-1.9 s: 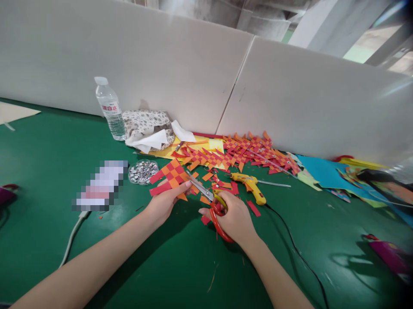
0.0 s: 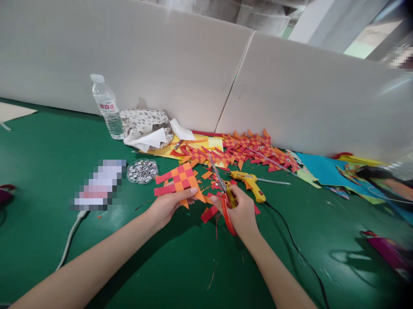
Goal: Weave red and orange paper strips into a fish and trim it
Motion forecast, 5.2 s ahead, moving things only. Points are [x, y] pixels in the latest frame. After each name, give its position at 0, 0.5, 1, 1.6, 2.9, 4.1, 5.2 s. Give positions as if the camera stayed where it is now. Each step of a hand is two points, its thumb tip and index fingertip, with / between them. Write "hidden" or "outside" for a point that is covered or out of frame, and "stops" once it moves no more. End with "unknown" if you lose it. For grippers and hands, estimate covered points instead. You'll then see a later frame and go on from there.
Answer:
red and yellow handled scissors: [224, 194] [235, 191] [230, 193] [253, 186] [252, 189] [225, 192] [211, 202]
red and orange woven paper fish: [184, 179] [204, 203] [206, 192] [212, 202] [217, 202] [196, 180] [199, 192]
left hand: [197, 190]/[195, 187] [206, 224]/[207, 223] [199, 191]/[194, 191] [202, 201]/[199, 198] [202, 215]/[211, 211] [183, 174]/[180, 174] [194, 183]/[194, 185]
right hand: [212, 197]/[229, 203] [218, 192]/[224, 194] [211, 203]/[217, 192] [229, 187]/[240, 187] [233, 185]/[237, 191] [212, 195]/[225, 198] [201, 205]/[218, 209]

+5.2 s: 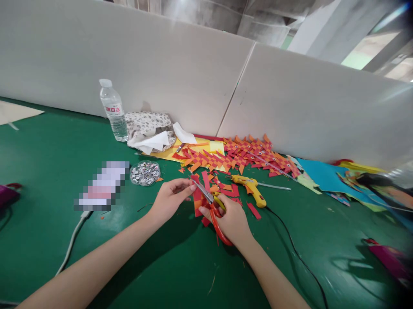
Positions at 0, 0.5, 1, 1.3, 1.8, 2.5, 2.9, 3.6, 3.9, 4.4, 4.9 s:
red and yellow handled scissors: [212, 205] [213, 205] [235, 194] [236, 193] [227, 200] [212, 206] [212, 206] [213, 205] [225, 198] [234, 197] [239, 196]
red and orange woven paper fish: [201, 195] [202, 202] [207, 206] [207, 208] [199, 212] [192, 203] [191, 203] [192, 207] [193, 212] [201, 214] [197, 197]
left hand: [197, 186]/[196, 188] [197, 192]/[198, 194] [200, 191]/[197, 192] [198, 191]/[197, 192] [205, 201]/[200, 197] [197, 189]/[196, 189] [198, 189]/[197, 189] [199, 195]/[196, 196] [201, 196]/[199, 198] [209, 210]/[205, 202] [197, 189]/[195, 187]
right hand: [203, 208]/[219, 212] [204, 209]/[217, 210] [217, 197]/[228, 198] [214, 202]/[227, 198] [208, 208]/[219, 202] [203, 212]/[213, 200] [203, 213]/[214, 208] [204, 211]/[218, 214] [213, 202]/[225, 208] [214, 202]/[225, 200] [222, 197]/[228, 199]

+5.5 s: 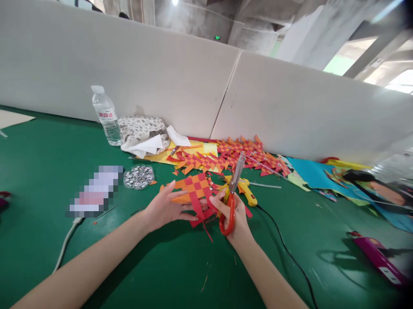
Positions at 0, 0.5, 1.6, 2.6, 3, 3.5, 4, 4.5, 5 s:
red and yellow handled scissors: [231, 195] [221, 199] [205, 205] stops
red and orange woven paper fish: [197, 190] [190, 193] [163, 174] stops
left hand: [177, 182]/[199, 192] [203, 211]/[204, 202] [183, 187]/[184, 182] [184, 191]/[185, 185] [185, 190]/[186, 184] [186, 190]/[187, 180] [186, 190]/[188, 183] [186, 191]/[186, 186] [178, 181]/[177, 177]
right hand: [211, 200]/[222, 197] [203, 205]/[214, 203] [195, 213]/[206, 200] [197, 212]/[206, 202] [197, 213]/[206, 202] [197, 213]/[205, 202] [196, 215]/[206, 207] [196, 215]/[210, 212] [196, 213]/[211, 212]

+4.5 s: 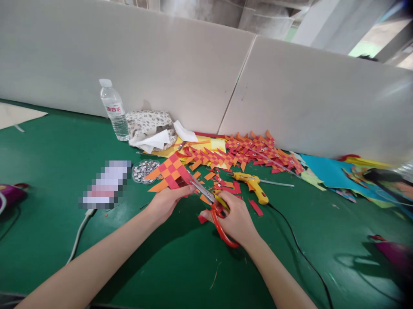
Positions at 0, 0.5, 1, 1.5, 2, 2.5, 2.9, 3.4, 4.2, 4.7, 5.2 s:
red and yellow handled scissors: [214, 203] [215, 203] [215, 202] [215, 202] [214, 203] [214, 203] [215, 203] [214, 202] [226, 195] stops
red and orange woven paper fish: [172, 170] [172, 169] [172, 169] [175, 169] [177, 172] [180, 175] [180, 175] [178, 174] [183, 176] [185, 178] [191, 182]
left hand: [195, 187]/[195, 182] [187, 177]/[186, 173] [189, 176]/[187, 172] [191, 179]/[188, 176] [193, 181]/[191, 177] [196, 184]/[194, 183] [196, 185]/[194, 183] [192, 179]/[191, 180] [195, 183]/[195, 179] [196, 183]/[196, 181] [201, 191]/[200, 191]
right hand: [205, 211]/[219, 210] [205, 210]/[220, 209] [206, 209]/[224, 211] [206, 209]/[222, 211] [205, 209]/[221, 211] [204, 209]/[221, 209] [204, 209]/[221, 209] [204, 208]/[222, 210] [215, 199]/[219, 196] [215, 199]/[225, 205] [214, 199]/[227, 208]

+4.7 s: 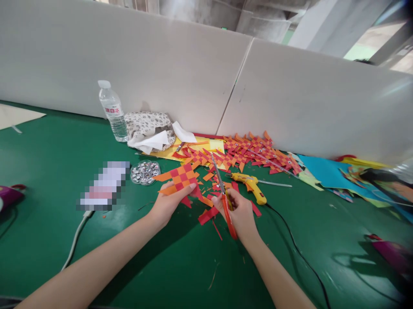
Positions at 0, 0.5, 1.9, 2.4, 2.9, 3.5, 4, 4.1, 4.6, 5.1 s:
red and yellow handled scissors: [224, 196] [222, 196] [219, 200] [228, 199] [228, 197] [226, 199] [222, 200] [223, 201] [227, 196] [236, 190]
red and orange woven paper fish: [183, 179] [189, 182] [186, 180] [201, 207] [204, 213] [206, 215] [205, 217] [206, 217] [208, 214] [207, 202]
left hand: [194, 184]/[194, 181] [199, 191]/[198, 192] [191, 180]/[195, 183] [207, 213]/[198, 222] [206, 204]/[200, 211] [202, 206]/[195, 216] [205, 207]/[200, 216] [205, 208]/[200, 216] [203, 204]/[204, 209] [192, 186]/[194, 181]
right hand: [213, 200]/[223, 205] [212, 200]/[225, 209] [208, 203]/[219, 195] [210, 204]/[219, 199] [209, 205]/[219, 199] [209, 206]/[218, 202] [205, 210]/[214, 202] [204, 211]/[214, 203] [209, 206]/[220, 202] [218, 197]/[228, 195]

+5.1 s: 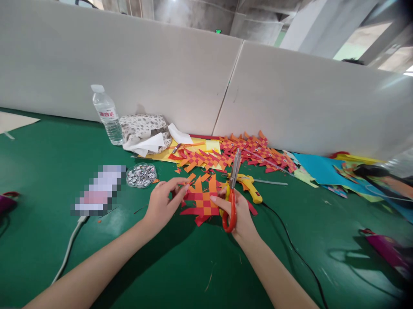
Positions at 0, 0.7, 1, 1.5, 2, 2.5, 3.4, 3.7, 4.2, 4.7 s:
red and yellow handled scissors: [231, 191] [223, 197] [222, 198] [221, 198] [223, 196] [220, 199] [229, 195] [226, 196] [223, 200] [218, 200]
red and orange woven paper fish: [203, 203] [200, 213] [200, 213] [199, 213] [201, 213] [200, 216] [201, 209] [202, 212] [200, 213] [199, 214]
left hand: [187, 187]/[189, 182] [199, 204]/[202, 202] [198, 204]/[201, 203] [197, 202]/[199, 202] [197, 205]/[202, 201] [198, 205]/[202, 205] [184, 183]/[187, 189] [197, 203]/[199, 198] [197, 203]/[199, 199] [195, 201]/[190, 208]
right hand: [213, 198]/[223, 195] [202, 206]/[215, 199] [202, 206]/[214, 200] [201, 208]/[213, 201] [203, 204]/[214, 199] [202, 207]/[214, 203] [208, 200]/[219, 198] [206, 202]/[217, 199] [202, 206]/[213, 202] [200, 206]/[211, 201]

